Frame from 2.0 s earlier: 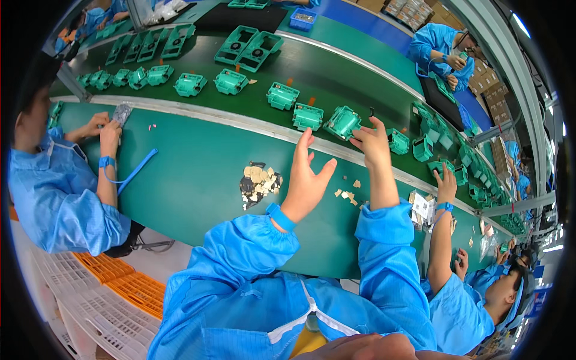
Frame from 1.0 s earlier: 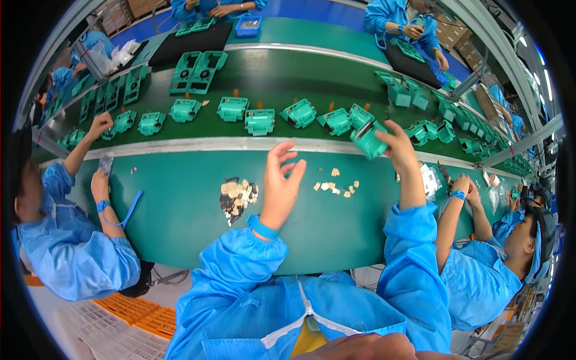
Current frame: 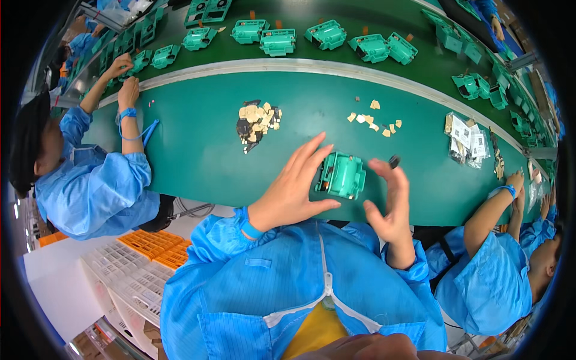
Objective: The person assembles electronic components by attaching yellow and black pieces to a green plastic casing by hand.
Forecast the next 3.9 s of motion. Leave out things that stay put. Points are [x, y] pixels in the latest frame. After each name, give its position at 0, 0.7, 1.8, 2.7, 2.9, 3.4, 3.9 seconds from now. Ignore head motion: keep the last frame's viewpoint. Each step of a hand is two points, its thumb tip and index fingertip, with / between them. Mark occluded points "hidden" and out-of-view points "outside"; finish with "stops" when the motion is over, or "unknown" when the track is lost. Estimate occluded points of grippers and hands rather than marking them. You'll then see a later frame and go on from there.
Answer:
black adhesive antenna piece: [394, 162] [380, 183] [366, 187] stops
left hand: [333, 204]/[332, 146] [316, 191]/[324, 147] [339, 191]/[340, 151] [343, 194]/[344, 164] stops
right hand: [368, 203]/[386, 163] [382, 184]/[390, 188] [358, 194]/[371, 190] stops

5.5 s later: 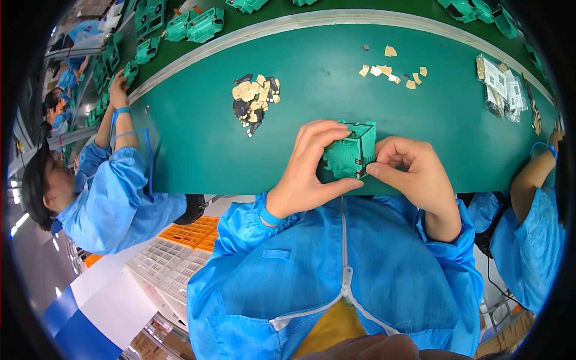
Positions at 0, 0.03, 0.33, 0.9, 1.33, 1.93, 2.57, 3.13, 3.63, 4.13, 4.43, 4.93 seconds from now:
green plastic casing: [351, 150] [352, 151] [351, 155] [351, 155] [350, 155] [349, 161] [348, 163] [343, 162] [344, 158] [342, 144] [348, 57] outside
black adhesive antenna piece: [364, 173] [364, 173] [360, 172] [356, 174] [356, 174] [353, 176] [351, 177] [350, 177] [351, 173] hidden hidden hidden
left hand: [353, 181]/[346, 137] [352, 180]/[347, 136] [351, 184]/[347, 139] [346, 182]/[345, 141] [345, 182]/[343, 141] [340, 183]/[341, 142] [341, 185]/[343, 139] [338, 187]/[340, 140] [340, 185]/[339, 135] [350, 169]/[342, 133] [342, 170]/[316, 130] [263, 147]/[245, 131]
right hand: [370, 171]/[379, 171] [370, 170]/[379, 171] [365, 173]/[376, 174] [363, 177]/[372, 177] [362, 175]/[373, 176] [358, 176]/[376, 167] [358, 177]/[376, 166] [358, 178]/[375, 166] [360, 163]/[369, 146] [365, 157]/[371, 114] [375, 62]/[373, 38] [317, 4]/outside

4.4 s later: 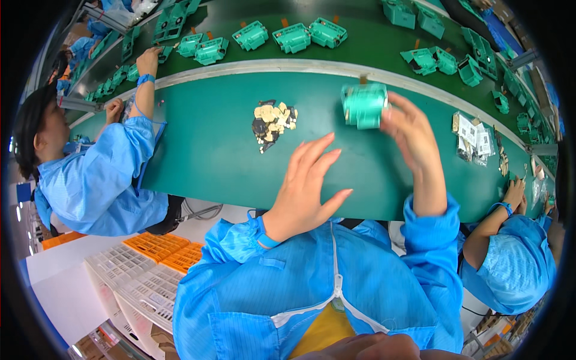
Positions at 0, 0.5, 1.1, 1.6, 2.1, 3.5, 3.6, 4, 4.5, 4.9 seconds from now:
green plastic casing: [364, 105] [364, 40] stops
black adhesive antenna piece: hidden hidden [300, 112] [319, 130] [387, 119] hidden hidden hidden hidden [387, 125]
left hand: [345, 190]/[338, 151] [277, 163]/[267, 145] [303, 164]/[298, 152] [316, 145]/[310, 122] [379, 113]/[380, 103] [377, 125]/[381, 121] [374, 123]/[376, 120] [369, 115]/[370, 111] [373, 117]/[372, 114] [381, 121]/[382, 116]
right hand: [383, 112]/[382, 95] [347, 58]/[352, 49] [306, 111]/[309, 106] [326, 124]/[322, 115] [395, 125]/[394, 121] [382, 133]/[387, 129] [379, 130]/[385, 127] [373, 119]/[376, 118] [374, 125]/[377, 122] [390, 129]/[392, 125]

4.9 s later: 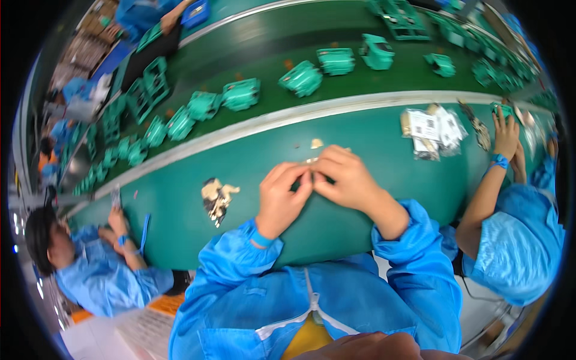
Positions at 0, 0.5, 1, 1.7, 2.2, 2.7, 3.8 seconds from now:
black adhesive antenna piece: [311, 173] [313, 169] [317, 167] [343, 155] [337, 163] [338, 158] [351, 160]
left hand: [304, 171]/[304, 165] [309, 175]/[309, 171] [313, 173]/[312, 171] [315, 168]/[315, 168] [327, 167]/[328, 160] [333, 166]/[335, 159] [342, 167]/[345, 161]
right hand: [316, 176]/[316, 171] [318, 175]/[318, 171] [324, 172]/[324, 169] [348, 155]/[347, 159] [342, 163]/[343, 160] [345, 160]/[344, 155] [365, 151]/[366, 148]

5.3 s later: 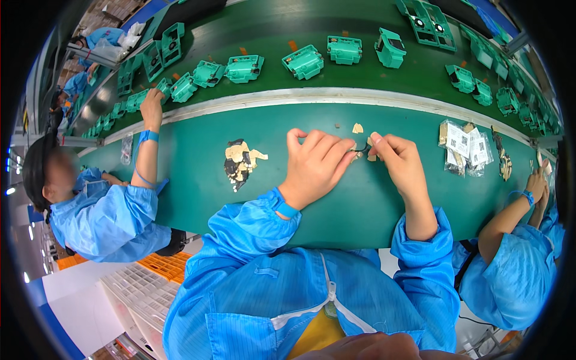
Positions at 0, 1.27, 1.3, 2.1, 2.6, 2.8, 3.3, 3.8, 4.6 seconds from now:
green plastic casing: [390, 48] [389, 50] [388, 51] [344, 179] [333, 195] stops
black adhesive antenna piece: [362, 148] hidden hidden [400, 147] [382, 169] [375, 199] [364, 209] [361, 210] [359, 210]
left hand: [349, 153]/[350, 145] [340, 177]/[340, 168] [341, 177]/[340, 168] [322, 203]/[320, 179] [341, 211]/[334, 175] [337, 212]/[340, 183] [337, 215]/[346, 193] stops
right hand: [372, 139]/[375, 152] [391, 52]/[418, 39] [391, 55]/[418, 39] [367, 192]/[398, 147] [365, 210]/[378, 172] [370, 204]/[374, 201] [355, 214]/[365, 215] [352, 215]/[362, 214] [351, 214]/[361, 214]

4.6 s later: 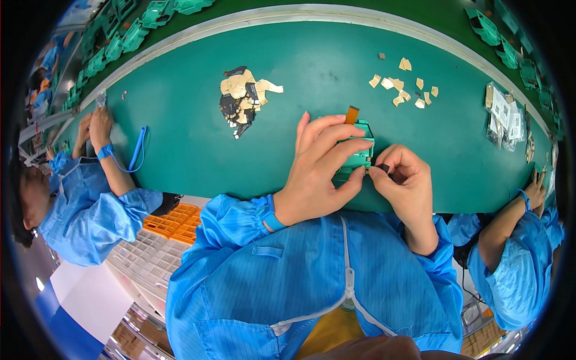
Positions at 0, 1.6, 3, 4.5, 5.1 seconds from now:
green plastic casing: [356, 148] [359, 159] [355, 158] [343, 137] outside
black adhesive antenna piece: [382, 168] [372, 177] [359, 183] hidden hidden
left hand: [355, 170]/[368, 148] [354, 194]/[365, 149] [342, 187]/[337, 157] [355, 173]/[339, 136] [311, 153]/[281, 121]
right hand: [370, 172]/[384, 174] [369, 184]/[377, 189] [363, 188]/[374, 190] [380, 138]/[370, 119] outside

